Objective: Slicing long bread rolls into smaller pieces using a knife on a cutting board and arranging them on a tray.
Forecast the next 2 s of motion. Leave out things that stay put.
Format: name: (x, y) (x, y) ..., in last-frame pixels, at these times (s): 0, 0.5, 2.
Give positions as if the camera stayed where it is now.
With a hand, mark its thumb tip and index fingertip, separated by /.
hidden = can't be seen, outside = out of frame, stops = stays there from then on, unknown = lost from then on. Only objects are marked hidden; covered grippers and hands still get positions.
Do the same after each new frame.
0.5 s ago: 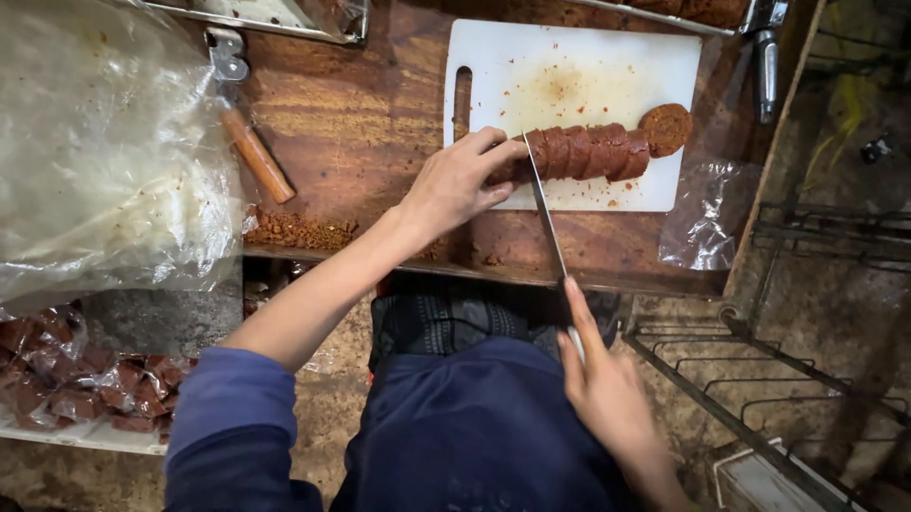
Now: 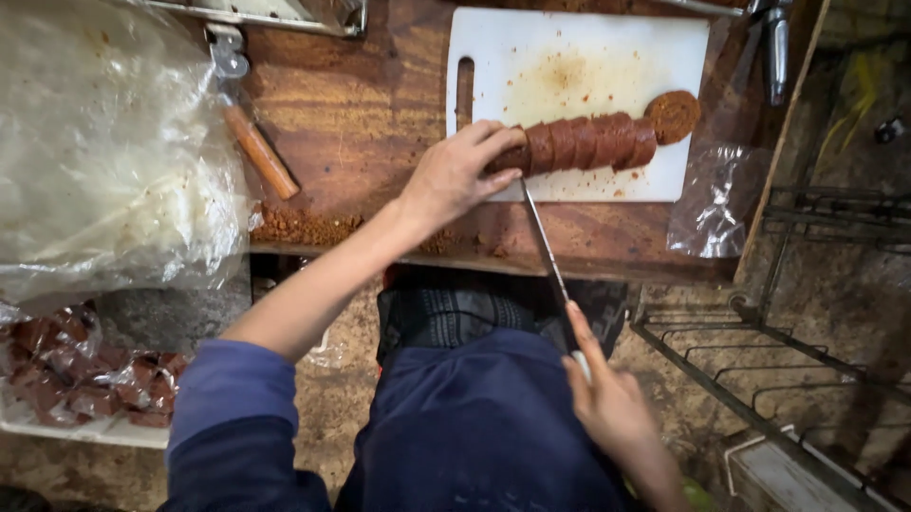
white-handled knife: (552, 265) (547, 241) (675, 306)
round brown bread slice: (672, 117) (672, 117) (686, 155)
left hand: (519, 175)/(523, 140) (501, 183)/(511, 150) (637, 151)/(669, 125)
right hand: (566, 364)/(576, 304) (556, 343)/(564, 278) (648, 365)/(681, 325)

